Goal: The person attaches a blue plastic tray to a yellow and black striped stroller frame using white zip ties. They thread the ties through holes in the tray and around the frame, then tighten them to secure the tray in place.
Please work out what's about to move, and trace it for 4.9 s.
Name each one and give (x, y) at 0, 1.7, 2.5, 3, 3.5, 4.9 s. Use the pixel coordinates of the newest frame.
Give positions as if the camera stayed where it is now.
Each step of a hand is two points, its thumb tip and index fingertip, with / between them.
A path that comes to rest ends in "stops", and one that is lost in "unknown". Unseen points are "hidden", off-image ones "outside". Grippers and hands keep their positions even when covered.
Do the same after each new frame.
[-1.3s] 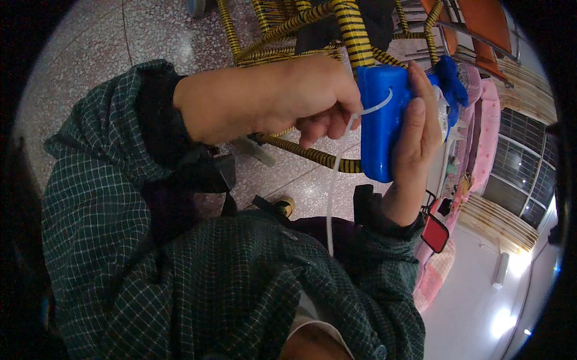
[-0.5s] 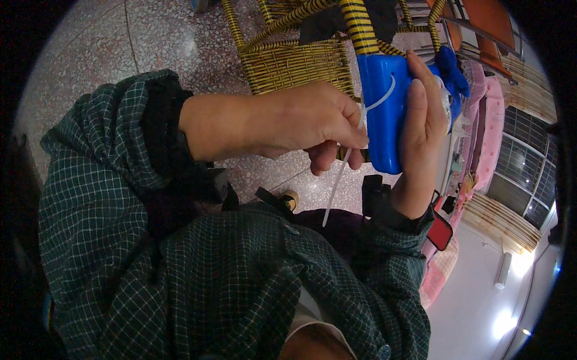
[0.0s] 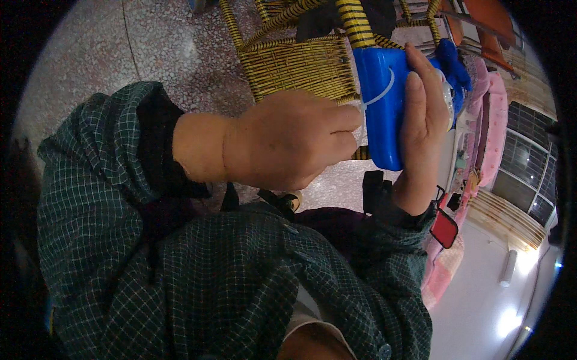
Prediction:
blue plastic tray: (385, 108) (392, 117) stops
white zip tie: (368, 103) (383, 105) (380, 98) (378, 99) (379, 102) (370, 104)
left hand: (335, 157)/(333, 147) (352, 138)/(356, 136) (351, 150)/(344, 127) (371, 104)/(364, 118) (368, 111)/(358, 118) (363, 121)/(359, 134)
right hand: (411, 76)/(412, 54) (418, 89)/(414, 65) stops

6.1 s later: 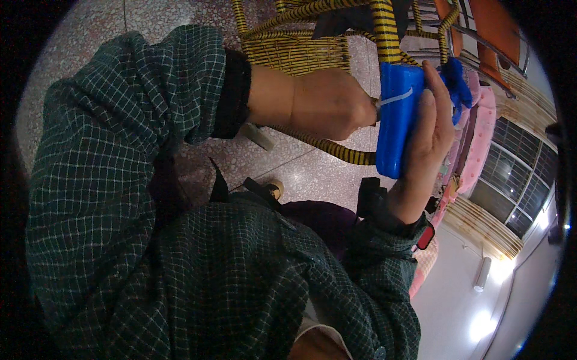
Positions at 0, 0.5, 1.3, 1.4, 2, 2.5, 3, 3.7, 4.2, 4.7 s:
blue plastic tray: (398, 119) (400, 119) (398, 115) (399, 116) (400, 114) (399, 114) (388, 116) (395, 104) (415, 89) (450, 143)
yellow and black striped stroller: (343, 25) (343, 25) (343, 25) (343, 25) (343, 25) (343, 25) (343, 25) (343, 25) (343, 25) (369, 5)
white zip tie: (383, 103) (378, 99) (380, 99) (377, 99) (384, 99) (380, 99) (372, 105) (373, 108) (329, 121) (335, 97)
left hand: (351, 121)/(353, 117) (369, 108)/(364, 104) (377, 107)/(363, 114) (374, 105)/(361, 117) (379, 108)/(366, 123) (375, 112)/(367, 122) (361, 100)/(362, 106) (378, 101)/(374, 116) (390, 104)/(361, 115) (383, 62)/(361, 91)
right hand: (429, 93)/(430, 69) (430, 93)/(430, 69) (428, 94)/(428, 69) (429, 94)/(430, 70) (430, 93)/(430, 70) (430, 93)/(430, 69) (435, 98)/(432, 70) (436, 95)/(431, 69) (428, 94)/(425, 68) (452, 125)/(452, 88)

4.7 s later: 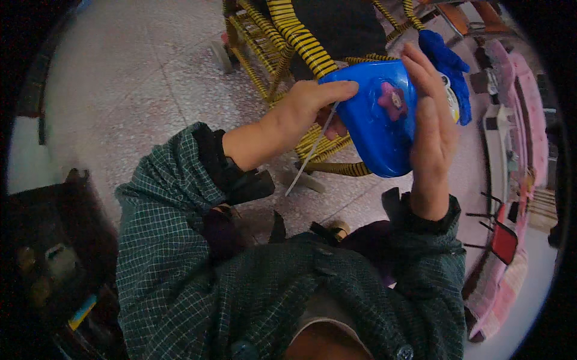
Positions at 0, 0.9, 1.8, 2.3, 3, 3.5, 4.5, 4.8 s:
blue plastic tray: (392, 115) (395, 113) (324, 74) (307, 59) stops
yellow and black striped stroller: (325, 40) (320, 24) (299, 4) outside stops
blue cloth: (446, 67) (446, 67) (446, 67) (261, 40) (213, 35) (168, 7) (117, 27) (142, 74)
left hand: (344, 83)/(349, 115) (308, 61)/(308, 85) (162, 22)/(158, 16) (310, 72)/(303, 24) (211, 11)/outside (141, 45)/(156, 26) (114, 53)/(118, 40) (138, 81)/(141, 64)
right hand: (421, 99)/(407, 66) (439, 98)/(442, 90) (411, 90)/(382, 82) (364, 107)/(326, 107) (352, 111)/(334, 112) (348, 117)/(334, 115) (341, 120)/(329, 120) (337, 121)/(325, 121)

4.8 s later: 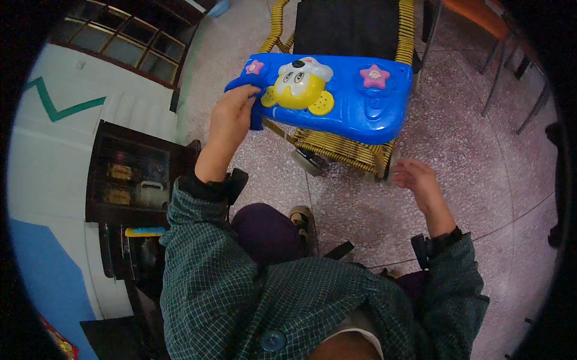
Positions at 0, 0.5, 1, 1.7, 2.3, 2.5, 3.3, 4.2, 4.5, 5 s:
blue cloth: (248, 92) (345, 48) (395, 87) (364, 108) (389, 109) (398, 129) (424, 123) (312, 110) (365, 195) (392, 172)
left hand: (248, 95)/(252, 85) (361, 68)/(366, 61) (369, 131)/(394, 130) (330, 116)/(330, 106) (383, 148)/(398, 143) (383, 187)/(402, 187) (396, 165)/(409, 127) (292, 153)/(317, 140) (344, 196)/(369, 181) (314, 133)/(313, 99)
right hand: (407, 162)/(399, 161) (402, 152)/(388, 146) (388, 159)/(382, 146) (376, 172)/(372, 161) (403, 153)/(394, 143) (413, 145)/(402, 137) (437, 129)/(429, 118) (446, 133)/(435, 119) (380, 199)/(373, 173) (396, 180)/(395, 168)

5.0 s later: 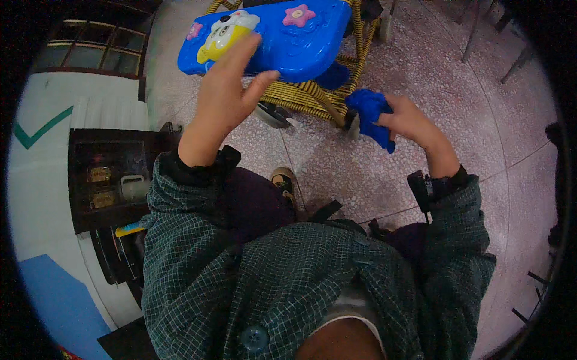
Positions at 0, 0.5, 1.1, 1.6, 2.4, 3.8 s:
blue plastic tray: (266, 40) (266, 40) (260, 43) (265, 38) (248, 27) (262, 18)
yellow and black striped stroller: (347, 31) (347, 31) outside outside outside outside
blue cloth: (371, 115) (369, 83) (341, 80) stops
left hand: (272, 77)/(264, 41) (240, 87)/(235, 82) (230, 109)/(241, 110) (228, 121)/(242, 122) (264, 44)/(289, 55) (204, 186)/(203, 189)
right hand: (375, 120)/(373, 110) (363, 81)/(362, 66) (361, 51)/(340, 62) (357, 65)/(335, 73) (330, 100)/(335, 86) (376, 93)/(367, 78)

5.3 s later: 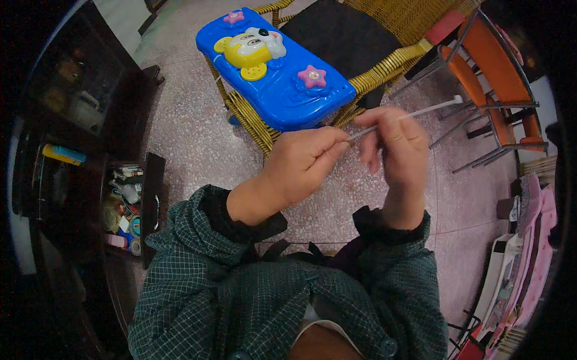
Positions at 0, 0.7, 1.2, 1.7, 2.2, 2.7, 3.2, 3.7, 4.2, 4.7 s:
blue plastic tray: (270, 67) (270, 67) (270, 67) (270, 67) (280, 71) (301, 73) (300, 71) (296, 70) stops
yellow and black striped stroller: (343, 40) (343, 40) (343, 40) (344, 53) (363, 72) (395, 81) (376, 78) (367, 71) (365, 67) (363, 68)
white zip tie: (397, 119) (379, 124) (391, 123) (416, 110) (436, 109) (435, 94) (435, 99) (416, 105) (411, 106) (408, 108)
left hand: (340, 146)/(345, 141) (343, 150)/(349, 154) (329, 148)/(333, 134) (286, 115)/(312, 91) (276, 125)/(303, 96) (337, 129)/(335, 137) (300, 99)/(300, 100) (302, 102)/(302, 99) (308, 102)/(308, 101) (308, 105)/(305, 105)
right hand: (391, 114)/(363, 121) (395, 103)/(382, 116) (407, 103)/(394, 111) (434, 96)/(422, 99) (455, 97)/(446, 104) (441, 94)/(433, 87) (437, 98)/(430, 93) (412, 104)/(406, 98) (408, 108)/(402, 100) (402, 108)/(396, 102)

